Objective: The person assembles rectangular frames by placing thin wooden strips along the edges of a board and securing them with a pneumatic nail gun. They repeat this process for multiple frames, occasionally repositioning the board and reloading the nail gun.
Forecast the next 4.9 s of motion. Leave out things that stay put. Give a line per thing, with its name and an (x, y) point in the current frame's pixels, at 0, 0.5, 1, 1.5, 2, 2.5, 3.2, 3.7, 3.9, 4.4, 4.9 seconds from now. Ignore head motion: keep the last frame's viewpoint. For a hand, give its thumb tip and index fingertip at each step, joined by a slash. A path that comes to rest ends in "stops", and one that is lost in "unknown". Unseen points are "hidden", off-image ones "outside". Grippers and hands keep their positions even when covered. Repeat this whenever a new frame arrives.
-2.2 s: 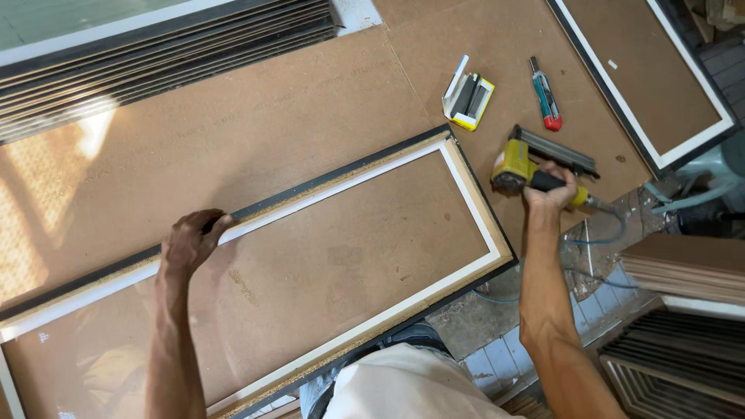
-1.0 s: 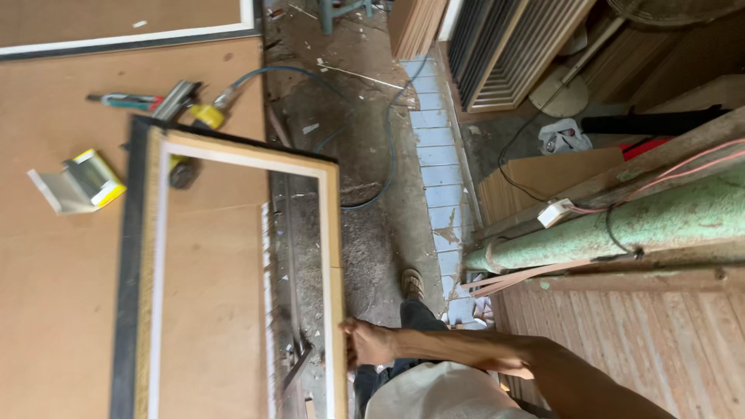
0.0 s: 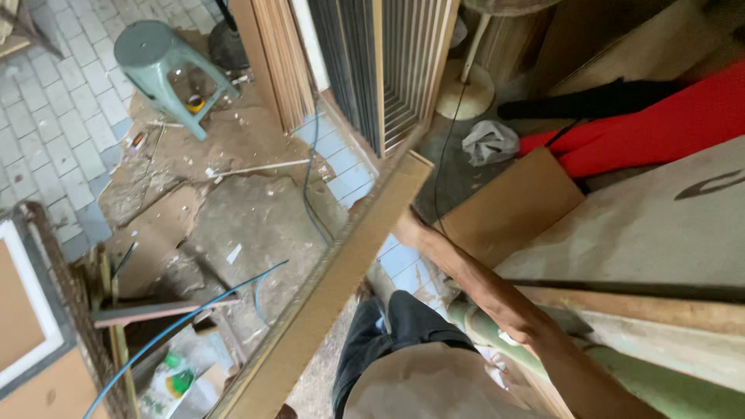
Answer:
glazed frame with wooden edging: (326, 297) (425, 179) (463, 101) (446, 66) (444, 46) (435, 33) hidden hidden hidden hidden hidden
left hand: (248, 354)/(251, 346) (320, 202)/(354, 204) (388, 116)/(408, 128) (383, 76)/(404, 88) (361, 44)/(380, 48) (363, 191)/(369, 201) outside/(397, 408) outside outside outside outside
right hand: (372, 199)/(355, 205) (490, 113)/(468, 112) (514, 46)/(496, 49) (500, 6)/(488, 7) outside (416, 126)/(416, 128) (312, 326)/(316, 325) outside outside outside outside

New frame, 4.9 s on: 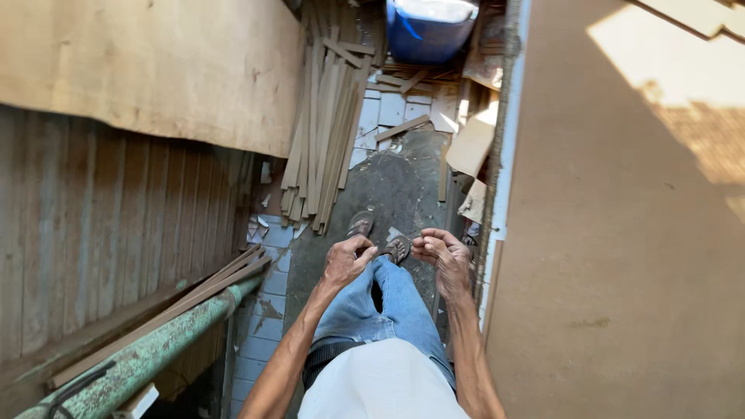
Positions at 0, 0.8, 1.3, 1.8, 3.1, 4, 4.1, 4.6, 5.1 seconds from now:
black and white glazed frame: outside outside outside outside outside outside outside (722, 281) (545, 324)
bundle of long wooden strips: (332, 140) (332, 140) (330, 146) (318, 133) (669, 383) outside stops
left hand: (375, 250)/(371, 248) (310, 195)/(296, 190) (310, 176)/(313, 194) (327, 176)/(303, 152) outside/(591, 418) (514, 248)/(517, 236) (528, 240)/(527, 229) outside (608, 150)/(618, 139)
right hand: (430, 238)/(425, 231) (324, 204)/(328, 205) (310, 192)/(312, 195) (299, 163)/(295, 162) outside outside outside outside outside

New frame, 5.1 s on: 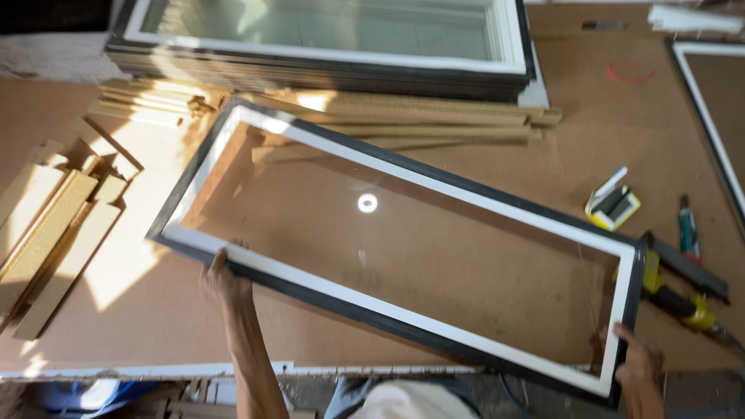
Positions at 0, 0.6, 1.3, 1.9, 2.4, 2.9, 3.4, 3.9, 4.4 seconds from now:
yellow pneumatic nail gun: (675, 287) (675, 287) (675, 287) (675, 287) (666, 288) (663, 274) (652, 261) stops
black and white glazed frame: (402, 250) (371, 277) (392, 260) (372, 268) stops
long wooden strip: hidden hidden (385, 139) (385, 139) (390, 139) (387, 148) (388, 169) (397, 214) (400, 215)
left hand: (222, 250)/(215, 238) (192, 300)/(184, 305) (365, 211)/(358, 202) (367, 195)/(362, 186) (392, 155)/(389, 130) (388, 141)/(393, 139) (407, 174)/(408, 167) (414, 215)/(420, 209) (416, 214)/(418, 212)
right hand: (611, 316)/(607, 314) (601, 303)/(605, 295) (575, 265)/(583, 253) (648, 313)/(653, 308) (697, 292)/(685, 292) (674, 282)/(685, 283) (659, 265)/(669, 269) (649, 254)/(653, 258) (648, 256)/(654, 259)

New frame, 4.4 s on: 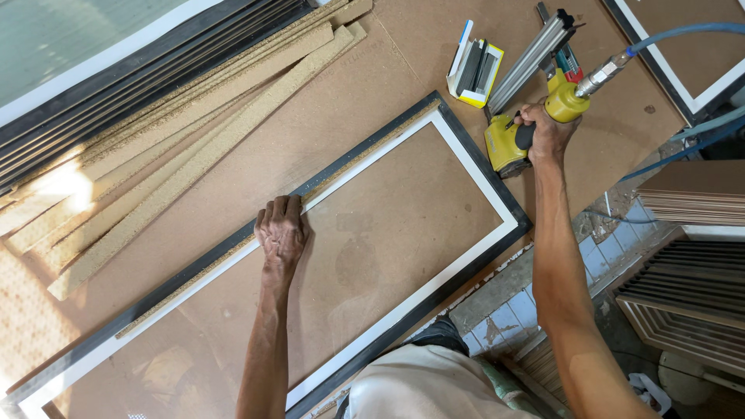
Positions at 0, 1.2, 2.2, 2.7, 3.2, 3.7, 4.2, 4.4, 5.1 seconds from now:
yellow pneumatic nail gun: (530, 120) (529, 116) (455, 143) (434, 169) (387, 193) (389, 192) (350, 235) (314, 251) (299, 258)
left hand: (295, 205)/(296, 201) (367, 158)/(369, 151) (370, 157)/(376, 145) (371, 160)/(376, 149) (332, 189)/(336, 180) (332, 187)/(336, 179) (285, 219)/(282, 211) (267, 231)/(268, 224) (271, 226)/(277, 222)
right hand: (531, 107)/(538, 108) (532, 120)/(545, 111) (467, 151)/(475, 154) (452, 179)/(459, 176) (413, 195)/(417, 190) (414, 195)/(420, 191) (376, 227)/(381, 219) (349, 236)/(354, 230) (349, 242)/(353, 237)

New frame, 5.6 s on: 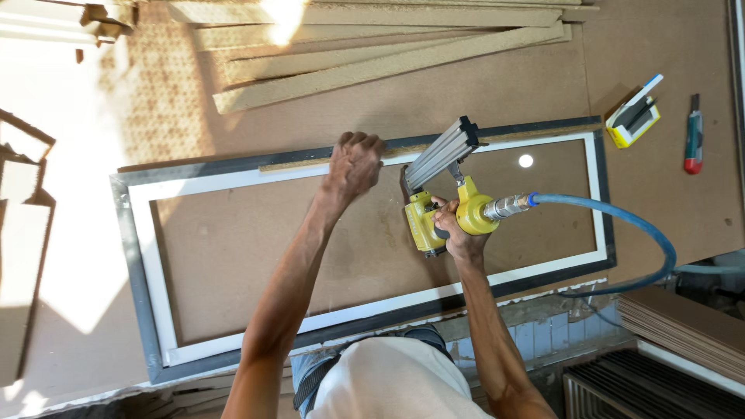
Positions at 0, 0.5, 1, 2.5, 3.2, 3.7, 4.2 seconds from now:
yellow pneumatic nail gun: (447, 200) (369, 206) (369, 209) (384, 203) (379, 203) (371, 202) (358, 197)
long wooden strip: (431, 145) (438, 149) (446, 150) (456, 145) stops
short wooden strip: hidden hidden hidden (21, 40) (13, 63) (189, 121) (215, 175)
left hand: (372, 159)/(375, 153) (296, 173)/(306, 164) (304, 177)/(312, 167) (46, 60)/(22, 1) (37, 48)/(18, 26) (160, 132)/(168, 126) (205, 182)/(216, 170)
right hand: (442, 214)/(450, 209) (366, 217)/(374, 213) (368, 222)/(375, 218) (386, 209)/(396, 202) (377, 206)/(390, 196) (368, 208)/(381, 200) (352, 202)/(362, 195)

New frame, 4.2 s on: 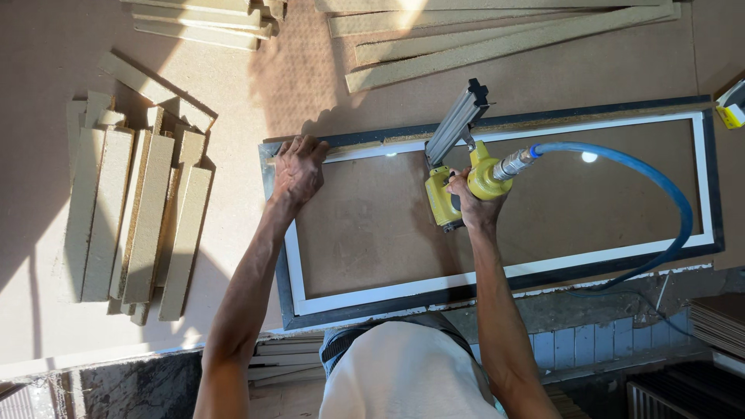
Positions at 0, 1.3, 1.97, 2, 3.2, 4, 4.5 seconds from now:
yellow pneumatic nail gun: (461, 172) (415, 184) (412, 187) (412, 187) (363, 192) (502, 285) (670, 284)
black and white glazed frame: (495, 209) (495, 209) (495, 209) (495, 209) (495, 209) (460, 212) (446, 220)
left hand: (317, 159)/(326, 148) (339, 157)/(348, 143) (342, 162)/(352, 148) (342, 163)/(351, 148) (319, 160)/(322, 151) (351, 160)/(349, 143) (513, 142)/(501, 116)
right hand: (455, 177)/(465, 170) (414, 194)/(423, 188) (412, 196)/(419, 193) (412, 196)/(419, 193) (362, 202)/(369, 200) (504, 298)/(516, 298) (673, 296)/(689, 293)

